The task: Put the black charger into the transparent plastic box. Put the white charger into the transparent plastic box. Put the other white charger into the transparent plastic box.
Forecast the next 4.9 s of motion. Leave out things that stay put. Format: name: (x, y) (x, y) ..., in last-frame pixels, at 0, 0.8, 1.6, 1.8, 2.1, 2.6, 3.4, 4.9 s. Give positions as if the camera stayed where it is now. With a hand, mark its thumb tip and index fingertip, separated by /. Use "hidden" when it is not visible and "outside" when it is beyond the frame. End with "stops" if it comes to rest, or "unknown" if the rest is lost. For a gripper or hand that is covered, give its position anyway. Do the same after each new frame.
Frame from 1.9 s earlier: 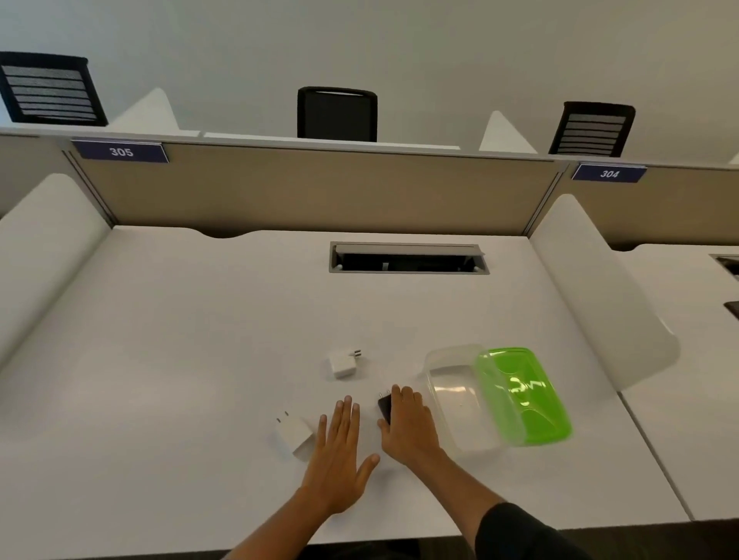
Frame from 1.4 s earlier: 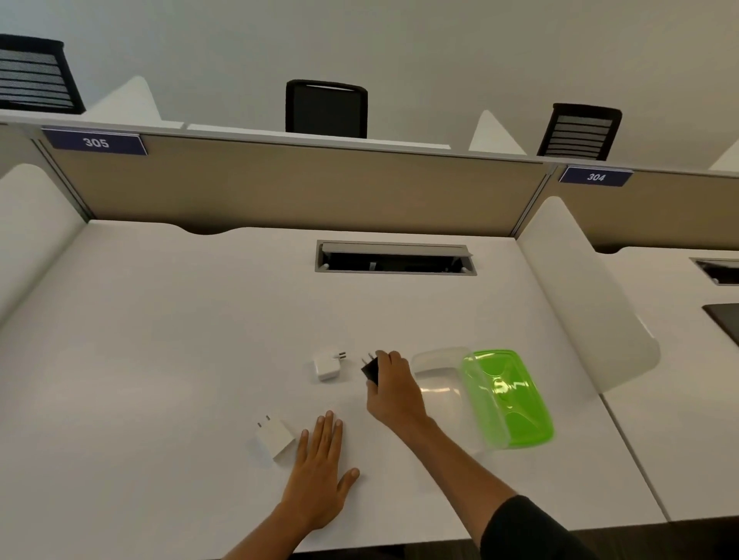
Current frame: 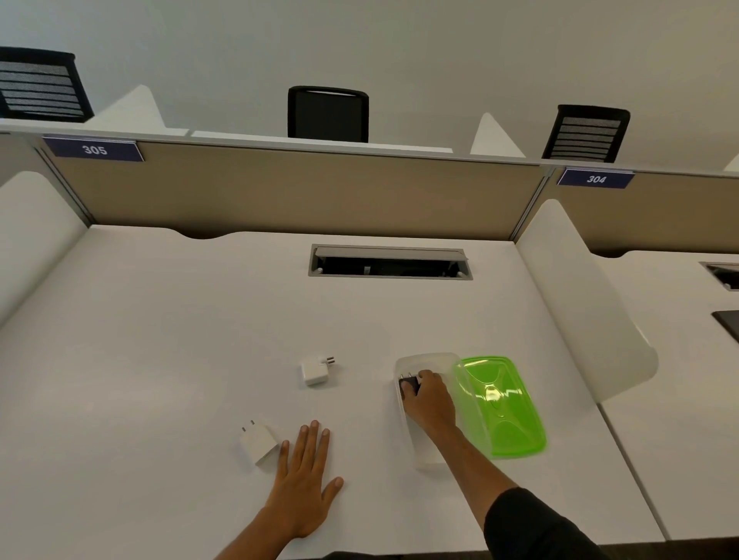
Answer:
white charger: (315, 371) (315, 371) (312, 377) (316, 372) (357, 344) (434, 395) (436, 413) (440, 413)
white charger: (259, 442) (259, 442) (259, 442) (259, 442) (259, 442) (259, 442) (259, 442) (247, 431)
right hand: (406, 384)/(419, 381) (371, 345)/(373, 332) (317, 396)/(319, 367) (318, 391)/(322, 360) (352, 365)/(360, 331) (438, 417)/(438, 386) (459, 427)/(443, 405) (250, 440)/(260, 421)

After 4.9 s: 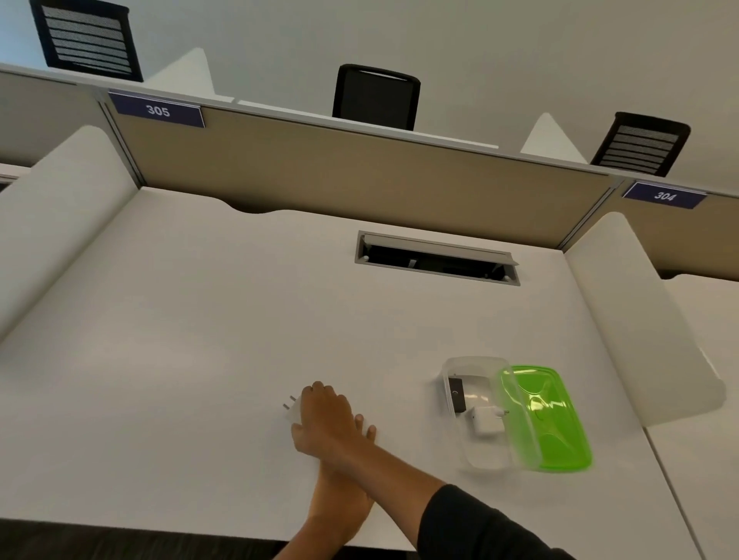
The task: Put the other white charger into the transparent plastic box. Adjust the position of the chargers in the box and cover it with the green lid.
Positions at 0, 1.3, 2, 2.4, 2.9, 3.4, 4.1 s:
black charger: (457, 395) (457, 395) (457, 395) (457, 395) (457, 395) (457, 395) (415, 395)
white charger: (487, 421) (487, 421) (487, 421) (487, 421) (487, 421) (487, 421) (451, 396)
white charger: (298, 413) (473, 441) (470, 443) (469, 442) (475, 447) (475, 447) (455, 430)
transparent plastic box: (488, 413) (488, 413) (488, 413) (488, 413) (488, 413) (486, 414) (449, 398)
left hand: (375, 472)/(366, 433) (381, 477)/(366, 432) (380, 476)/(366, 431) (380, 476)/(366, 431) (421, 414)/(406, 384) (450, 375)/(437, 357) (410, 393)/(394, 373)
right hand: (301, 423)/(310, 405) (481, 462)/(473, 429) (472, 463)/(478, 441) (471, 464)/(465, 427) (487, 433)/(493, 410) (523, 455)/(539, 447) (497, 418)/(499, 408)

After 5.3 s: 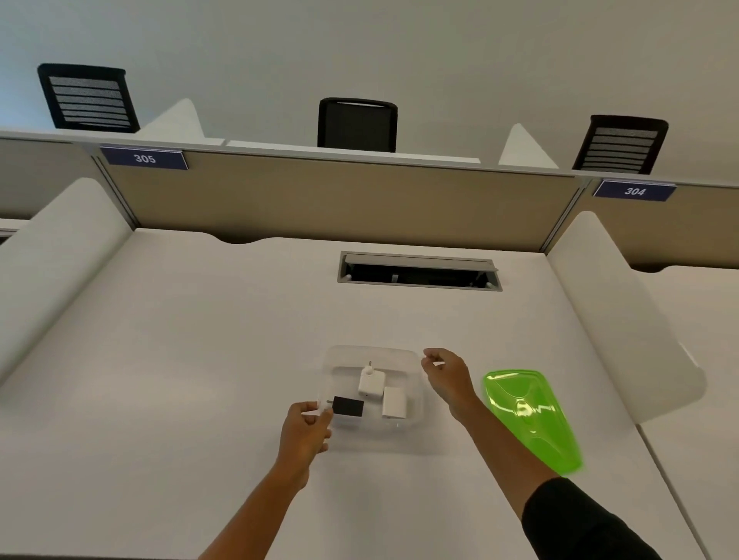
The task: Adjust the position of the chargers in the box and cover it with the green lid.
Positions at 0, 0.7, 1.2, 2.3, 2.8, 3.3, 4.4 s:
green plastic lid: (532, 419) (529, 420) (531, 404) (376, 364) (371, 380) stops
left hand: (329, 407)/(317, 405) (321, 400)/(314, 394) (319, 400)/(314, 393) (328, 384)/(320, 359) (332, 398)/(321, 379) (332, 396)/(327, 376) (328, 376)/(325, 367)
right hand: (426, 362)/(424, 355) (527, 491)/(524, 464) (533, 451)/(529, 444) (427, 351)/(430, 343) (409, 372)/(415, 363) (405, 373)/(412, 371) (415, 363)/(411, 364)

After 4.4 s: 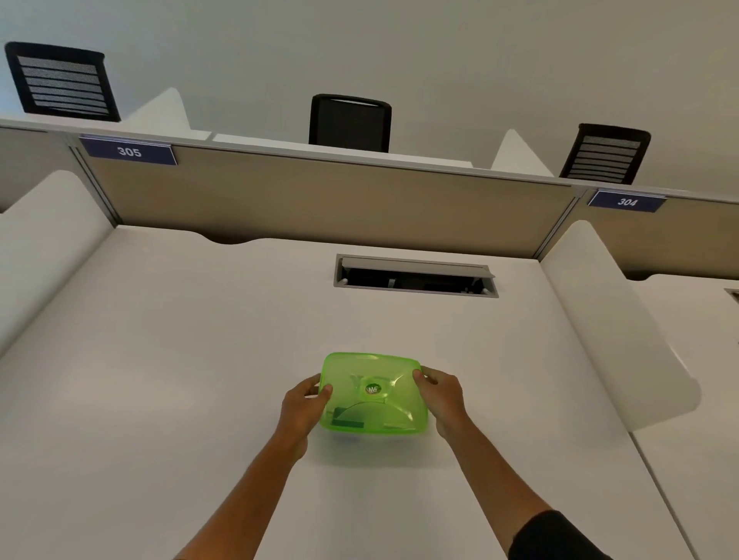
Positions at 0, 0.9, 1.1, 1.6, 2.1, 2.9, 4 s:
black charger: (348, 418) (348, 418) (348, 418) (348, 418) (348, 418) (348, 418) (353, 318)
transparent plastic box: (373, 408) (371, 409) (371, 408) (371, 408) (372, 410) (372, 408) (371, 312)
green plastic lid: (373, 393) (371, 394) (371, 394) (371, 393) (372, 392) (373, 390) (372, 299)
left hand: (329, 388)/(325, 377) (326, 356)/(330, 367) (325, 355)/(330, 366) (324, 369)/(323, 373) (327, 414)/(320, 404) (329, 414)/(324, 403) (336, 325)/(343, 315)
right hand: (417, 373)/(412, 373) (423, 368)/(415, 391) (423, 368)/(417, 394) (423, 380)/(418, 395) (412, 421)/(417, 435) (413, 422)/(421, 428) (406, 329)/(413, 324)

